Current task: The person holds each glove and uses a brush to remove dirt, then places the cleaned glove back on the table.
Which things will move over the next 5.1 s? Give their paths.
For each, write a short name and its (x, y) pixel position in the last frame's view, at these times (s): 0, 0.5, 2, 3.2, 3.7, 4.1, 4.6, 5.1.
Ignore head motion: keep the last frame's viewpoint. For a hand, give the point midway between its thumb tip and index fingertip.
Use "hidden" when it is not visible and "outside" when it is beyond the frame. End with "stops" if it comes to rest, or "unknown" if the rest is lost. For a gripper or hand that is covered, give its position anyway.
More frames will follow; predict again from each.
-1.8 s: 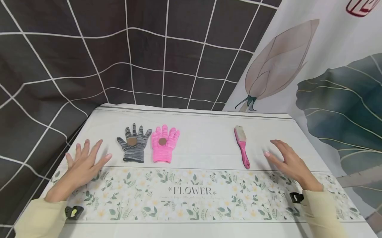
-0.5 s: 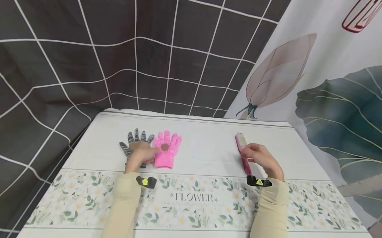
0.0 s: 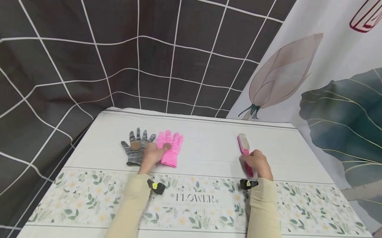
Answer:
pink knit glove: (170, 149) (174, 141) (179, 135) (180, 134) (181, 135) (183, 133) stops
pink scrub brush: (245, 154) (240, 153) (192, 133) (193, 132) (198, 131) (203, 128) (196, 131) (203, 129)
left hand: (166, 150) (174, 140) (183, 131) stops
right hand: (249, 159) (245, 159) (196, 141) (197, 140) (201, 138) (205, 136) (199, 140) (205, 137)

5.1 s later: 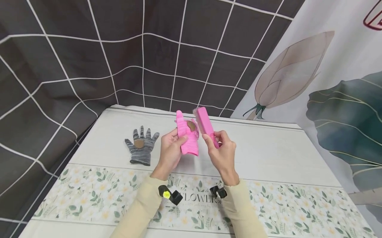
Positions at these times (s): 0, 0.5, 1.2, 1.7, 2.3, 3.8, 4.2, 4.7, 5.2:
pink scrub brush: (207, 128) (198, 131) (206, 128) (199, 131) (205, 128) (197, 132) (207, 130) (197, 132) (206, 130)
right hand: (209, 137) (201, 141) (209, 136) (202, 140) (207, 137) (201, 141) (210, 137) (200, 141) (209, 138)

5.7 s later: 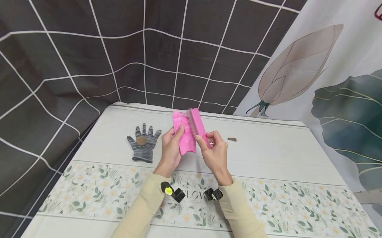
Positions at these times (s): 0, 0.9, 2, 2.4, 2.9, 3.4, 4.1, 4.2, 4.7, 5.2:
pink scrub brush: (200, 130) (196, 130) (206, 126) (204, 126) (202, 128) (197, 131) (206, 129) (208, 128) (198, 130) (206, 129)
left hand: (186, 123) (186, 129) (183, 130) (183, 128) (188, 133) (187, 127) (187, 128) (187, 128) (184, 126) (182, 124)

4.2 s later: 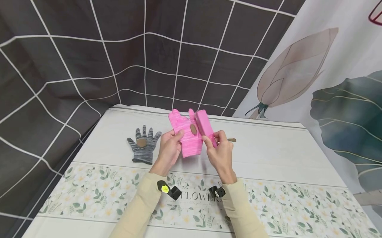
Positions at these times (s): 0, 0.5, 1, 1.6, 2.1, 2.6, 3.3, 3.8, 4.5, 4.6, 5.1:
pink knit glove: (188, 134) (184, 131) (182, 131) (184, 132) (182, 131) (174, 131) (157, 132) (161, 140) (168, 143) stops
pink scrub brush: (207, 130) (197, 132) (205, 130) (205, 129) (206, 129) (204, 130) (202, 131) (200, 133) stops
left hand: (187, 129) (183, 127) (182, 126) (182, 126) (179, 126) (171, 125) (159, 125) (158, 134) (157, 131) (153, 132) (137, 145)
right hand: (209, 138) (200, 140) (209, 139) (209, 138) (209, 138) (208, 138) (206, 140) stops

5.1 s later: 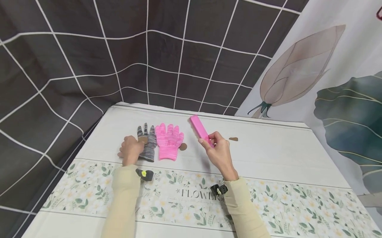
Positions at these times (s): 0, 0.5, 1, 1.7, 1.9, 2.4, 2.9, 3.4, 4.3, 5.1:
grey striped knit glove: (146, 143) (145, 135) (174, 127) (195, 131) (197, 130) (196, 131) (194, 130) (192, 131) stops
pink scrub brush: (202, 132) (203, 132) (211, 128) (206, 126) (202, 128) (204, 128) (208, 127) (203, 128) stops
left hand: (139, 143) (141, 132) (171, 125) (196, 128) (197, 128) (196, 128) (193, 129) stops
right hand: (206, 140) (207, 140) (215, 136) (209, 135) (207, 137) (208, 137) (212, 137) (208, 138) stops

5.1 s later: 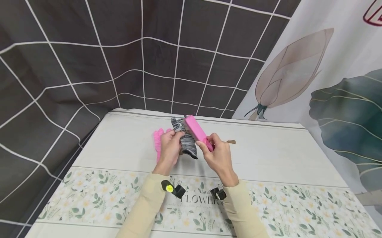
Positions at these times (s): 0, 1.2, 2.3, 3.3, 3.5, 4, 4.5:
pink scrub brush: (199, 133) (202, 133) (202, 135) (202, 136) (204, 136) (207, 133) (208, 136)
right hand: (204, 143) (207, 142) (203, 136) (203, 134) (205, 135) (206, 134) (208, 136)

